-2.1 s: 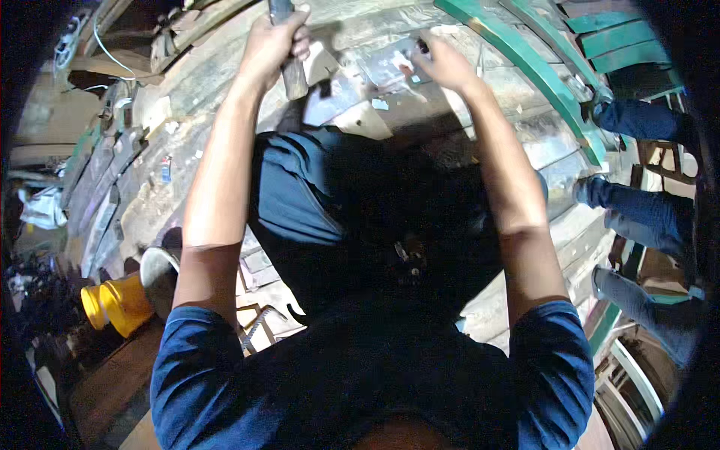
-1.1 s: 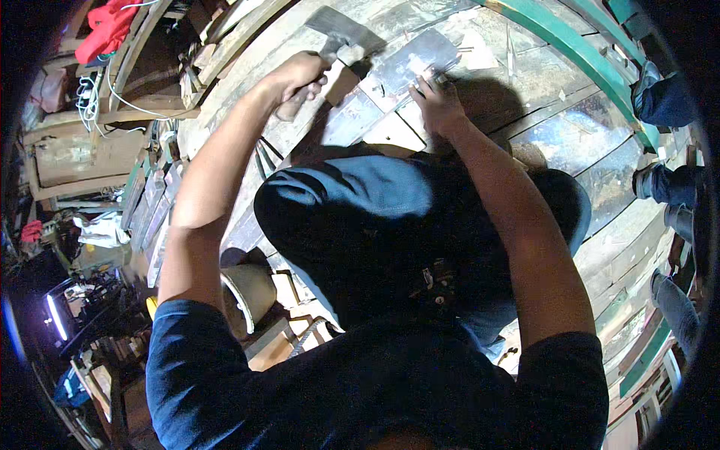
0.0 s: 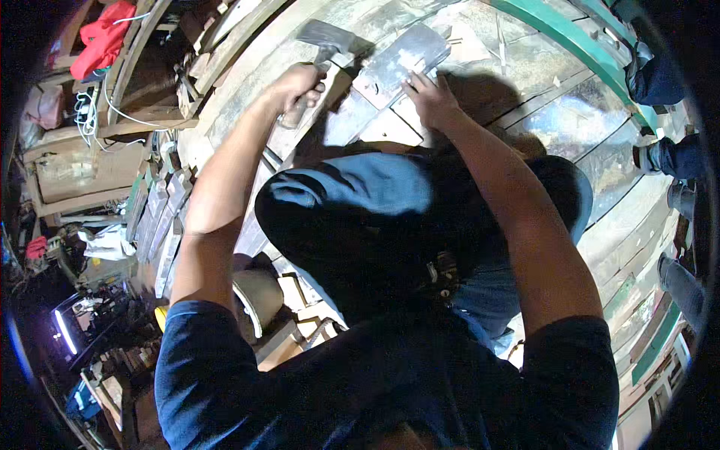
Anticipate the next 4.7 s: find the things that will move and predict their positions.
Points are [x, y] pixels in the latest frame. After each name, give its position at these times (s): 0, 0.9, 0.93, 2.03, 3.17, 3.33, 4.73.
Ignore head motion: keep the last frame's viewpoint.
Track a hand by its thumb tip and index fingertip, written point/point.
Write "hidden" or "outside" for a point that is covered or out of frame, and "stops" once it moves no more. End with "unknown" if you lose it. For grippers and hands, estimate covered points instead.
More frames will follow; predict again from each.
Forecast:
hatchet with a broad steel blade: [319, 64] [337, 98] [335, 96] [331, 64] [353, 95] [342, 88] [290, 287]
left hand: [332, 75]/[328, 89] [348, 104]/[343, 117] [340, 101]/[335, 115] [328, 89]/[314, 87] [349, 115]/[337, 107] [341, 108]/[327, 103] [305, 281]/[308, 283]

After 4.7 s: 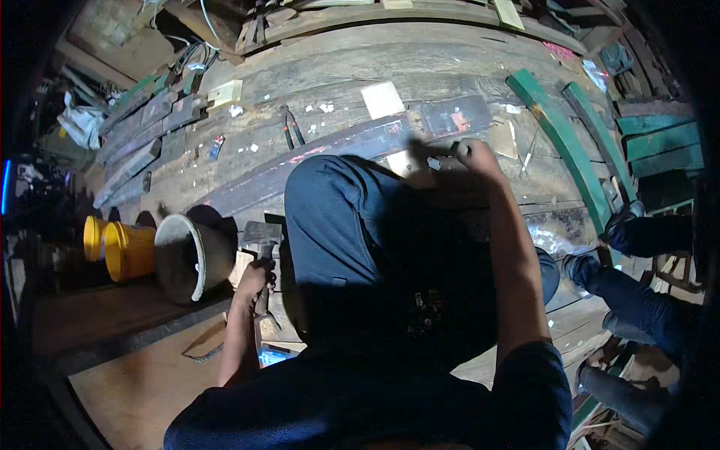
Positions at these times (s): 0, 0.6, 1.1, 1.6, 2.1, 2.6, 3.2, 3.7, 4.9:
hatchet with a broad steel blade: [264, 261] [296, 265] [280, 239] [292, 276] [292, 276] hidden hidden hidden hidden
long plank with worn purple and pink paint: [315, 152] [315, 152] [315, 152] [311, 161] [333, 143] [312, 131] [323, 119] [320, 121] [317, 125]
left hand: [270, 263]/[271, 266] [301, 272]/[295, 268] [297, 239]/[281, 235] [302, 190]/[293, 148] [290, 182]/[293, 141] [276, 147]/[279, 135] [286, 132]/[272, 128] [289, 141]/[270, 131] [290, 145]/[269, 135]
right hand: [458, 151]/[461, 151] [556, 168]/[558, 177] [566, 253]/[556, 248] [547, 320]/[549, 312] [542, 321]/[535, 305] [542, 323]/[535, 308] stops

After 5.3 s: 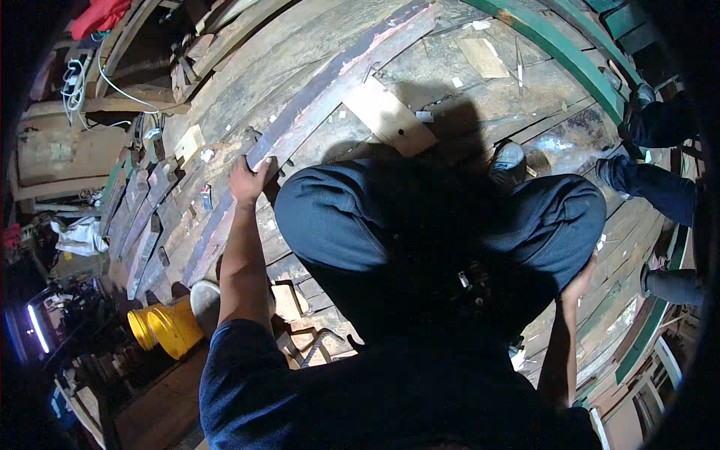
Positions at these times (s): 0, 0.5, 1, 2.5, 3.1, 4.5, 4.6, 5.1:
long plank with worn purple and pink paint: [290, 126] [289, 123] [291, 120] [285, 107] [290, 113] [293, 120] stops
left hand: [269, 161]/[247, 162] [265, 157]/[247, 159] [261, 152]/[247, 157] [323, 102]/[294, 60] [336, 100]/[311, 65] [280, 143]/[293, 148] [273, 175]/[296, 174] [271, 223]/[284, 210]
right hand: [596, 253]/[584, 236] [597, 254]/[585, 240] [597, 254]/[585, 238] [596, 260]/[585, 245] [591, 265]/[585, 252] [594, 255]/[578, 238] stops

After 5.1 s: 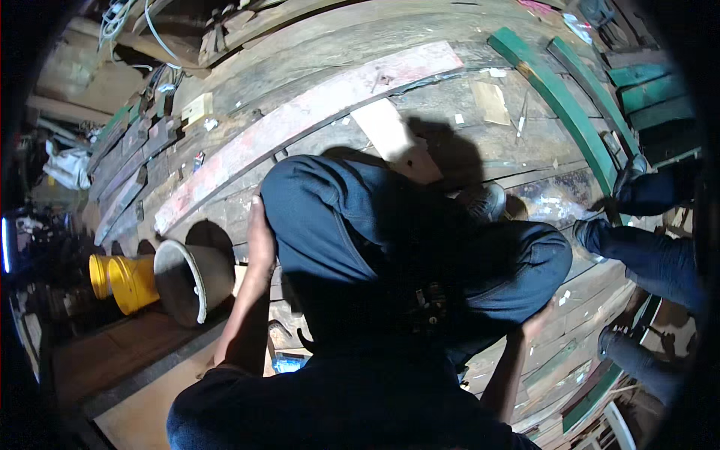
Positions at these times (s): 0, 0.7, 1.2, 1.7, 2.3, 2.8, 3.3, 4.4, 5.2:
long plank with worn purple and pink paint: [295, 118] [295, 118] [295, 118] [295, 118] [296, 124] [298, 126] [318, 153] [353, 132] [353, 132]
pliers with black and orange handles: hidden hidden hidden hidden hidden hidden [267, 129] [254, 128] [366, 115]
left hand: [254, 198]/[269, 192] [306, 290]/[307, 282] [300, 270]/[289, 271] [273, 238]/[274, 241] [269, 164]/[255, 118] [271, 162]/[262, 121] [316, 162]/[305, 141] [254, 114]/[259, 118] [350, 117]/[349, 118]
right hand: [556, 298]/[544, 281] [571, 230]/[571, 217] [580, 228]/[576, 217] [579, 231]/[576, 219] [576, 233]/[571, 225] [573, 237]/[569, 230] [581, 232]/[576, 223] [570, 234]/[565, 228] [565, 238]/[562, 230]

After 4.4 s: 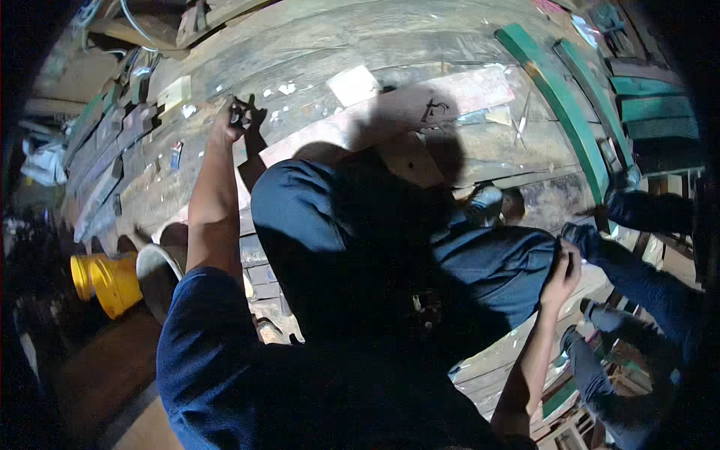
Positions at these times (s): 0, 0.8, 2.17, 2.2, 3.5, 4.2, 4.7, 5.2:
pliers with black and orange handles: [240, 115] [370, 113] [405, 137] [405, 138] [362, 101] [415, 101] [437, 104] [421, 100]
left hand: [239, 99]/[245, 103] [352, 113]/[349, 112] [401, 120]/[395, 123] [400, 119]/[394, 123] [370, 110]/[365, 110] [391, 107]/[386, 103] [395, 106]/[391, 103] [378, 102]/[375, 97]

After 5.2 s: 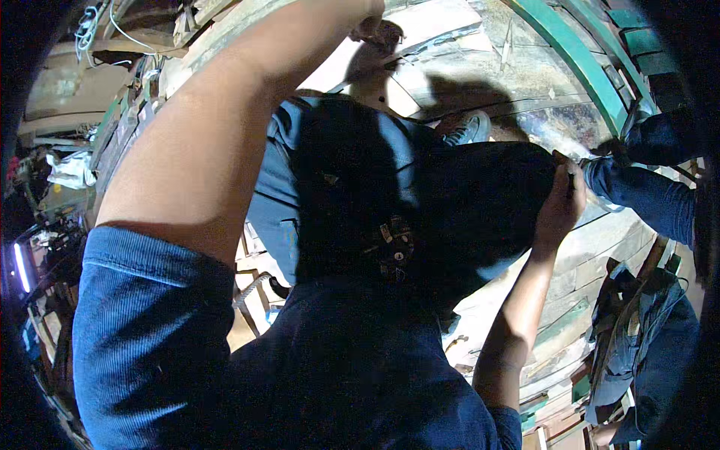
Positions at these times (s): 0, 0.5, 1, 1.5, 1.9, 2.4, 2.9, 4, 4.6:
pliers with black and orange handles: [375, 36] [370, 34] [374, 36] [351, 43] [353, 42] [349, 42] [354, 44] [354, 36] [346, 61]
left hand: [337, 48]/[336, 45] [333, 40]/[333, 38] [348, 40]/[344, 32] [327, 50]/[331, 43] [328, 51]/[334, 48] [343, 55]/[330, 51] [340, 58]/[329, 52] [327, 25]/[326, 24] [332, 68]/[318, 71]
right hand: [562, 166]/[559, 157] [565, 166]/[561, 154] [570, 174]/[565, 162] [570, 177]/[564, 166] [568, 173]/[563, 161] [566, 169]/[561, 157] [528, 101]/[534, 92] [404, 18]/[409, 15] [403, 20]/[410, 17]

